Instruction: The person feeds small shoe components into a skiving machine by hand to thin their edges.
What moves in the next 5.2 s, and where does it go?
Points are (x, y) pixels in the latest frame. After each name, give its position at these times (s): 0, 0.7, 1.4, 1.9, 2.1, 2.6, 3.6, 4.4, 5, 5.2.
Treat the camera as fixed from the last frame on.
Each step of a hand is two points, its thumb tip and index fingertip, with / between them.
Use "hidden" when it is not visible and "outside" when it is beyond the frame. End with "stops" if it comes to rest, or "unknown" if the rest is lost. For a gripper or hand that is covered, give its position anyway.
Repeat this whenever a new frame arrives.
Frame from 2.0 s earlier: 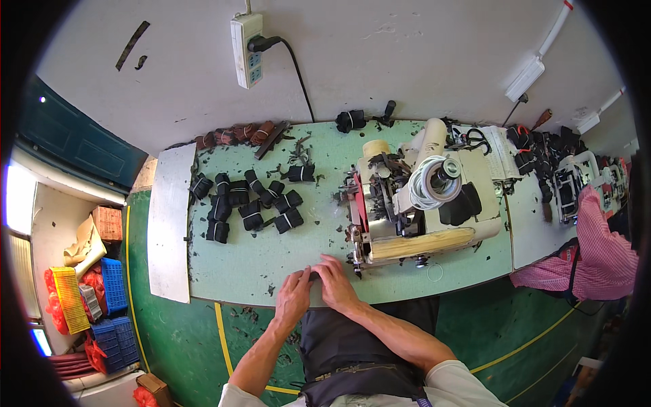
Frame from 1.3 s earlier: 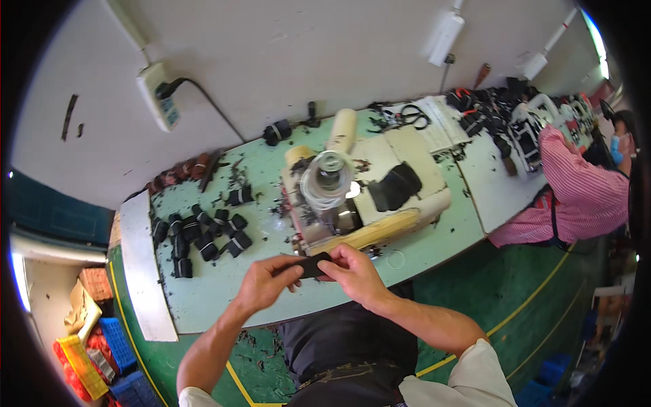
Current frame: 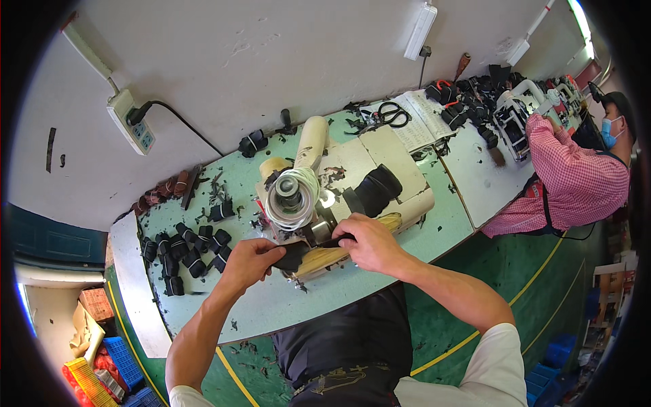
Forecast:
stack of black shoe pieces: (293, 255) (300, 251) (311, 245) (319, 240) (323, 241) (329, 265) (304, 255) (297, 257) (293, 256) (303, 254)
left hand: (282, 254)/(281, 255) (289, 251)/(289, 251) (291, 252)/(289, 251) (296, 247)/(295, 242) (300, 245)/(298, 240) (332, 287)/(315, 259) (299, 247)/(295, 246) (295, 250)/(292, 247) (290, 254)/(290, 255) (299, 249)/(294, 252)
right hand: (341, 242)/(337, 232) (332, 242)/(327, 229) (334, 245)/(331, 233) (336, 239)/(333, 227) (343, 240)/(340, 229) (330, 271)/(321, 255) (328, 240)/(329, 227) (338, 244)/(332, 235) stops

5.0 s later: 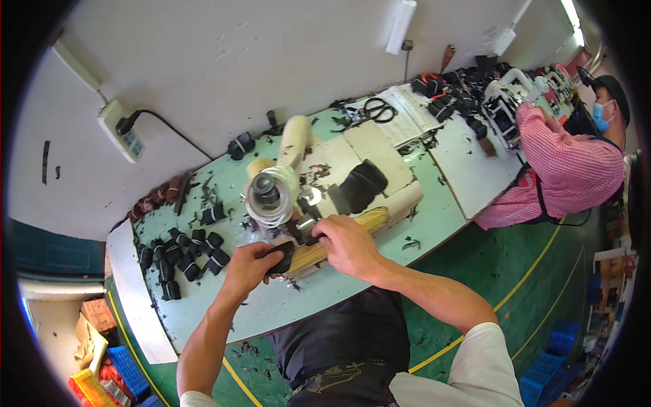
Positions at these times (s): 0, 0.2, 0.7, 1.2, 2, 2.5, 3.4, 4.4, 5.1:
stack of black shoe pieces: (282, 256) (291, 254) (294, 251) (297, 246) (295, 243) (323, 210) (340, 203) stops
bundle of black shoe pieces: (217, 261) (217, 261) (217, 261) (217, 261) (217, 261) (217, 261) (220, 259) (229, 273) (252, 307)
white rubber band: (216, 261) (216, 261) (216, 261) (216, 261) (216, 261) (216, 261) (219, 261) (229, 275) (257, 309)
left hand: (278, 255)/(278, 255) (287, 248)/(282, 252) (285, 250)/(282, 248) (286, 246)/(282, 243) (281, 251)/(278, 235) (271, 259)/(265, 246) (221, 273)/(208, 259) (237, 286)/(223, 271) (256, 313)/(262, 298)
right hand: (322, 240)/(317, 235) (322, 242)/(315, 237) (319, 240)/(314, 231) (320, 242)/(315, 233) (324, 242)/(318, 233) (334, 224)/(330, 205) (337, 283)/(335, 277) (341, 259)/(349, 261) (348, 261)/(356, 262)

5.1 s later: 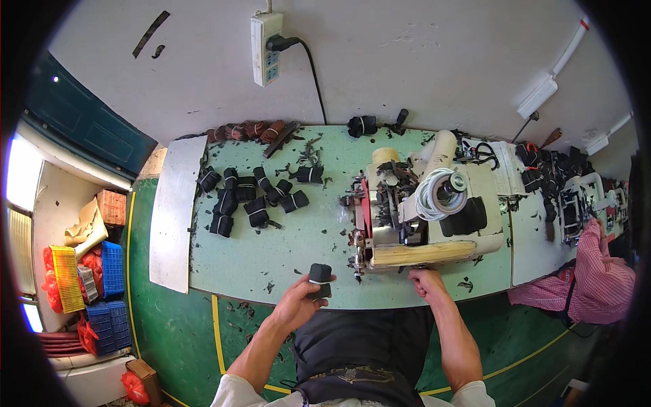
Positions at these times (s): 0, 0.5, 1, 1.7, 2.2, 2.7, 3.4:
bundle of black shoe pieces: (319, 280) (336, 293) (347, 300) (331, 291) (328, 299) (302, 284) (300, 286)
white rubber band: (319, 283) (332, 298) (337, 305) (373, 295) (394, 288) stops
left hand: (315, 286)/(325, 274) (333, 305)/(345, 297) (339, 313)/(345, 308) (325, 306)/(318, 287) (330, 316)/(326, 288) (312, 294)/(312, 289) (309, 297)/(308, 292)
right hand: (409, 275)/(417, 280) (345, 300)/(348, 292) (350, 311)/(349, 306) (383, 286)/(390, 279) (320, 294)/(323, 286) (310, 284)/(320, 274) (310, 288)/(315, 283)

